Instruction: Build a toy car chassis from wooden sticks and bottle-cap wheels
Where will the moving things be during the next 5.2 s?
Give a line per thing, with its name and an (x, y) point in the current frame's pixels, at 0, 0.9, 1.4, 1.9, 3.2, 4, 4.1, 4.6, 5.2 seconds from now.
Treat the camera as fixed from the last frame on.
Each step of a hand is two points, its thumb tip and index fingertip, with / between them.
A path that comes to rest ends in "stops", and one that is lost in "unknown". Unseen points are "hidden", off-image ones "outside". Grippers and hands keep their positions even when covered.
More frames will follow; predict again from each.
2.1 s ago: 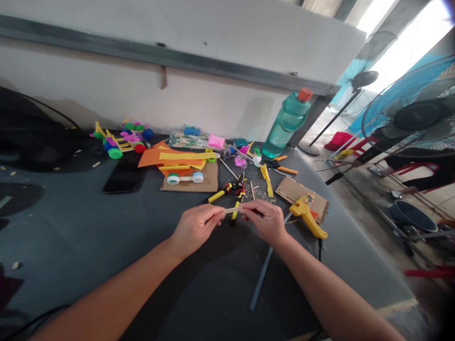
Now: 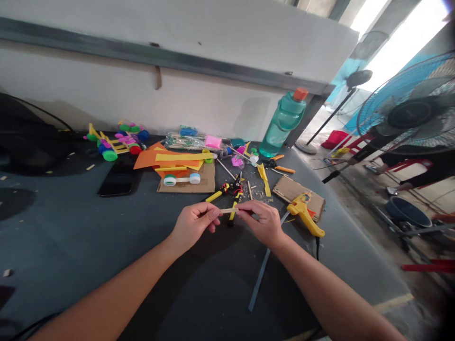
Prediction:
left hand: (220, 211)/(221, 217) (219, 214)/(222, 210) (218, 215)/(224, 212) (219, 214)/(222, 212) (214, 210)/(217, 208) (214, 208)/(216, 205) (214, 208)/(217, 206) (214, 207)/(216, 204) (217, 212)/(221, 208)
right hand: (240, 210)/(235, 210) (238, 212)/(235, 211) (239, 212)/(235, 213) (238, 211)/(234, 212) (239, 211)/(228, 203) (254, 198)/(258, 212) (254, 197)/(257, 211) (248, 207)/(240, 192) (232, 211)/(229, 214)

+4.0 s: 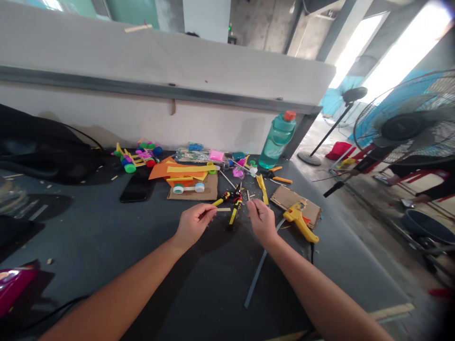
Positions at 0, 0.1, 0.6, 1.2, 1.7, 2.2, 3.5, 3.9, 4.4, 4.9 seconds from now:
short flat wooden stick: (223, 209) (222, 210) (223, 210) (227, 214) (226, 211) (229, 217) stops
left hand: (215, 212)/(217, 210) (215, 212)/(218, 210) (215, 211)/(218, 209) (218, 215)/(221, 212) (216, 214)/(219, 211) (220, 218)/(223, 215) (219, 214)/(222, 222) stops
right hand: (249, 203)/(253, 216) (250, 203)/(253, 215) (245, 212)/(238, 199) (231, 215)/(229, 218) (245, 207)/(237, 211) (231, 219)/(230, 214) (234, 215)/(230, 213) stops

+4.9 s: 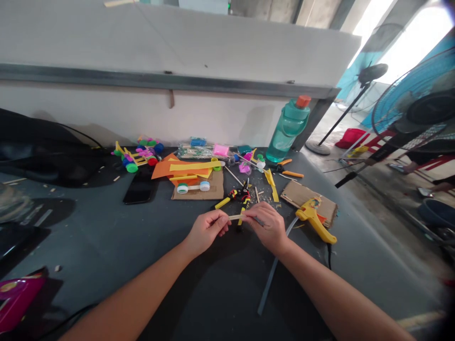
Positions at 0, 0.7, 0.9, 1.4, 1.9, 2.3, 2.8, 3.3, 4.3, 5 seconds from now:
short flat wooden stick: (235, 217) (236, 217) (235, 217) (237, 214) (238, 212) (246, 207) (256, 202) (247, 210) (236, 230) (237, 223)
stick axle with blue and white bottle-cap wheels: (193, 188) (193, 188) (193, 188) (193, 188) (193, 188) (191, 189) (231, 234) (241, 252) (231, 246) (231, 246)
left hand: (227, 217)/(230, 226) (226, 219)/(229, 221) (227, 219)/(229, 222) (218, 211)/(222, 208) (188, 196)/(184, 183) (189, 195)/(185, 188) (225, 224)/(225, 212) (227, 232)/(238, 226) (222, 223)/(228, 222) (231, 227)/(230, 227)
right hand: (244, 217)/(241, 215) (245, 217)/(242, 214) (245, 218)/(241, 215) (247, 216)/(245, 215) (248, 214)/(247, 214) (255, 210)/(253, 210) (263, 204)/(264, 204) (255, 212)/(254, 212) (242, 231)/(240, 230) (244, 224)/(243, 223)

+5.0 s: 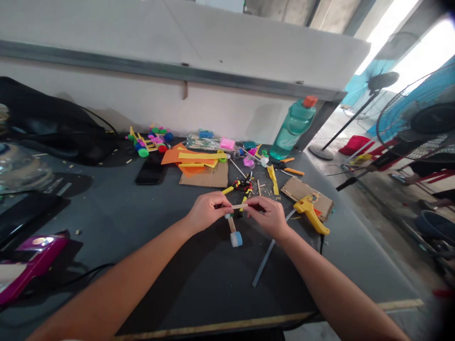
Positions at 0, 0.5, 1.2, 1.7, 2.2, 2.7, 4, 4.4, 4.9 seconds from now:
short flat wooden stick: (239, 207) (238, 206) (236, 212) (237, 215) (236, 216) (234, 216) (234, 214) (229, 204) (222, 192)
left hand: (233, 209)/(232, 209) (233, 209)/(231, 210) (225, 223)/(238, 209) (232, 230)/(232, 219) (233, 230)/(231, 220) (234, 230)/(231, 220) (239, 219)/(234, 217) (237, 210)/(233, 208) (226, 196)/(226, 195)
right hand: (246, 207)/(244, 207) (244, 205)/(244, 204) (240, 209)/(239, 210) (243, 213)/(239, 214) (238, 217)/(235, 217) (236, 218)/(235, 217) (238, 216)/(235, 215) (257, 203)/(257, 187) (306, 216)/(316, 209)

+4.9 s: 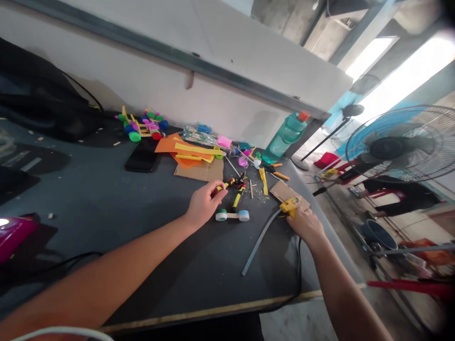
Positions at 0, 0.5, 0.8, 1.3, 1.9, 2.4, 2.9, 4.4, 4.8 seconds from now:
yellow hot glue gun: (290, 207) (276, 220) (262, 232) (255, 231) stops
left hand: (225, 191)/(224, 190) (230, 197)/(229, 195) stops

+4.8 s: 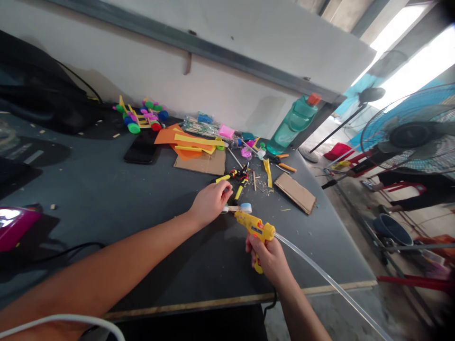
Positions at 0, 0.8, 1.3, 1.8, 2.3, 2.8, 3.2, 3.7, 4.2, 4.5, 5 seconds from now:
yellow hot glue gun: (257, 228) (321, 212) (297, 194) (294, 201) stops
left hand: (231, 192)/(231, 191) (231, 192)/(230, 191) (231, 190)/(230, 189) (234, 194)/(232, 193) (235, 195)/(232, 191) (229, 221)/(228, 202) (230, 214)/(228, 205) stops
right hand: (249, 234)/(248, 247) (312, 215)/(300, 217) (292, 203)/(300, 201) (251, 192)/(248, 186) (238, 190)/(235, 188) (238, 201)/(237, 200) (237, 202)/(236, 202) stops

